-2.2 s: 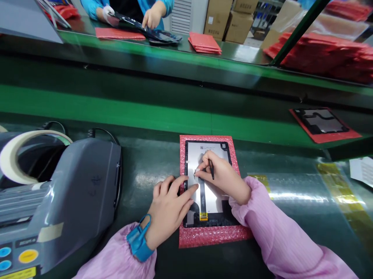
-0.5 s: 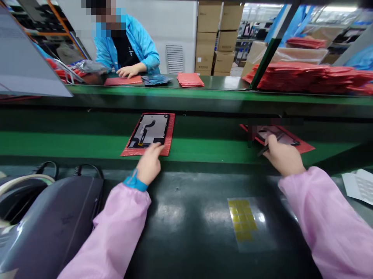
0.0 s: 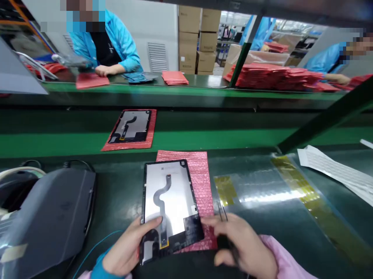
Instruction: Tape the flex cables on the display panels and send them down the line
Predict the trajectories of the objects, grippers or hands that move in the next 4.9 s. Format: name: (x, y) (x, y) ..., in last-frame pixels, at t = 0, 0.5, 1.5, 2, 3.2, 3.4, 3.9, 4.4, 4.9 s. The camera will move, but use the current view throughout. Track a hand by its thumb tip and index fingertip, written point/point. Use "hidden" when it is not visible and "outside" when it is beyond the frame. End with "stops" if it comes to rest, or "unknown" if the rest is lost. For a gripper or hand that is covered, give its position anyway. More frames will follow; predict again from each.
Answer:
black tweezers: (227, 229) (262, 202) (257, 201) (209, 238) (184, 251) (184, 251) (195, 247) (223, 270) (206, 269)
small yellow tape piece: hidden hidden (235, 196) (190, 235) (170, 243) (170, 243) (174, 247) stops
left hand: (165, 214)/(165, 208) (163, 243)/(159, 211) (170, 251)/(175, 224) (150, 256)/(158, 234) (151, 256)/(162, 237) (151, 256)/(164, 244) (152, 257)/(165, 245) outside outside
right hand: (216, 243)/(206, 228) (245, 193)/(248, 199) (240, 192)/(246, 201) (195, 228)/(202, 241) (165, 237)/(173, 253) (166, 236)/(174, 253) (180, 232)/(186, 245) (204, 250)/(200, 248) (187, 256)/(185, 261)

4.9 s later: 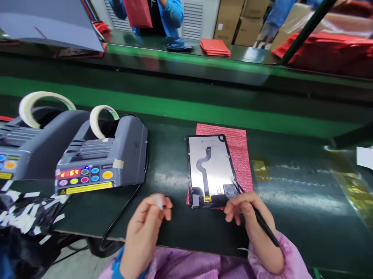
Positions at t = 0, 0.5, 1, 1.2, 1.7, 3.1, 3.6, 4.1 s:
display panel with flex cable: (212, 170) (212, 170) (212, 170) (212, 170) (213, 169) (195, 81) stops
display panel with flex cable: hidden hidden hidden hidden (350, 108) (350, 108) (339, 106) (226, 146)
red bubble wrap sleeve: (224, 165) (224, 165) (224, 165) (224, 165) (226, 166) (202, 84) stops
red bubble wrap sleeve: hidden hidden hidden hidden (340, 113) (340, 113) (332, 110) (228, 163)
black tweezers: (256, 213) (232, 160) (213, 159) (212, 153) (249, 154) hidden (309, 115) (246, 179)
white tape strip: (159, 202) (209, 165) (200, 164) (199, 167) (201, 165) hidden hidden hidden
left hand: (159, 204)/(163, 210) (193, 189)/(193, 173) (195, 186)/(200, 175) (195, 186)/(200, 175) (202, 193)/(201, 173) unknown
right hand: (237, 201)/(231, 205) (208, 164)/(223, 165) (199, 163)/(209, 160) (197, 157)/(208, 153) (236, 151)/(248, 152) (262, 93)/(264, 94) (315, 113)/(308, 111) (241, 184)/(228, 180)

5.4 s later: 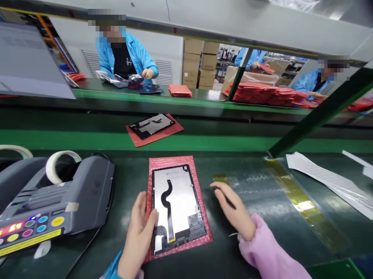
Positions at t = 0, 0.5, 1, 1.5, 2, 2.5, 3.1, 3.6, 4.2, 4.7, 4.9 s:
black tweezers: (226, 198) (247, 188) (248, 202) (207, 246) (202, 246) (201, 247) (215, 250) (212, 255) (185, 244) (192, 245) (192, 245)
small yellow tape piece: hidden hidden (224, 197) (178, 239) (175, 240) (175, 239) (174, 242) stops
white tape strip: (42, 250) (42, 250) (42, 250) (42, 250) (42, 250) (42, 250) (42, 250) (36, 263) (157, 250) (162, 257) (163, 257)
left hand: (155, 207)/(145, 191) (173, 242)/(175, 215) (171, 246)/(172, 215) (166, 256)/(174, 230) (167, 257)/(175, 230) (168, 258)/(177, 242) (163, 262)/(171, 237) (36, 267)/(39, 264) (154, 258)/(161, 262) (160, 262)/(163, 270) (161, 262)/(164, 270)
right hand: (216, 191)/(214, 190) (235, 181)/(238, 187) (231, 192)/(234, 202) (189, 235)/(192, 247) (184, 235)/(188, 248) (183, 236)/(188, 249) (200, 238)/(197, 237) (195, 243)/(190, 250) (159, 259)/(168, 247) (166, 255)/(178, 249) (168, 258)/(179, 248)

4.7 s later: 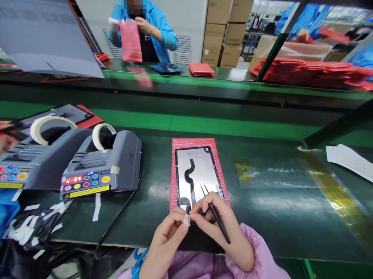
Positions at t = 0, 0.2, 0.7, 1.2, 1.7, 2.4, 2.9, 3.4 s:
black tweezers: (216, 215) (215, 215) (219, 209) (238, 181) (195, 166) (196, 166) (195, 159) (227, 161)
white tape strip: (187, 219) (188, 219) (192, 222) (205, 184) (186, 180) (187, 178) stops
left hand: (186, 222)/(188, 229) (187, 223)/(189, 230) (190, 227)/(195, 232) (193, 208)/(200, 194) (195, 206)/(197, 194) (195, 208)/(200, 194) (194, 207)/(199, 193) (192, 212)/(190, 190)
right hand: (191, 218)/(203, 215) (192, 221)/(203, 215) (200, 211)/(211, 209) (210, 182)/(228, 182) (182, 178)/(192, 167) (184, 176)/(192, 164) (184, 164)/(192, 158) (214, 158)/(226, 157)

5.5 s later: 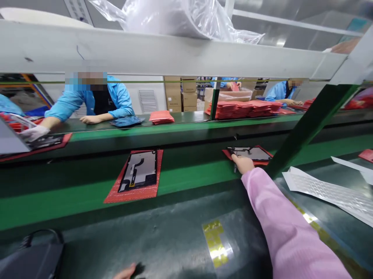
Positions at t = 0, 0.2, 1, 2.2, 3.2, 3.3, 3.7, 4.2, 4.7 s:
display panel with flex cable: (249, 153) (223, 168) (162, 278) (175, 275) stops
red bubble wrap sleeve: (249, 157) (226, 173) outside outside stops
black tweezers: (235, 166) (220, 183) (250, 257) outside outside outside outside outside outside
right hand: (232, 163)/(232, 161) (217, 191)/(210, 190) (235, 249)/(231, 246) outside outside outside outside outside outside

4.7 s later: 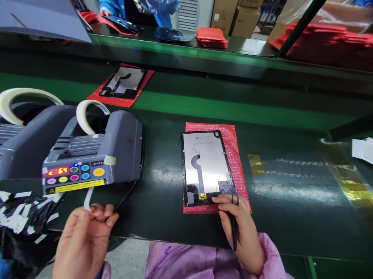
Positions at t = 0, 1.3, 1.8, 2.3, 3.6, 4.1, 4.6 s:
black tweezers: (235, 223) hidden hidden (231, 190) (240, 157) (210, 159) (207, 157)
white tape strip: (89, 199) (189, 175) (180, 174) (197, 199) (219, 157) (191, 156) (188, 159)
left hand: (90, 203)/(94, 214) (184, 201)/(184, 185) (176, 205)/(175, 190) (196, 223)/(201, 211) (203, 177)/(208, 166) (185, 160)/(195, 155) (182, 163)/(194, 149)

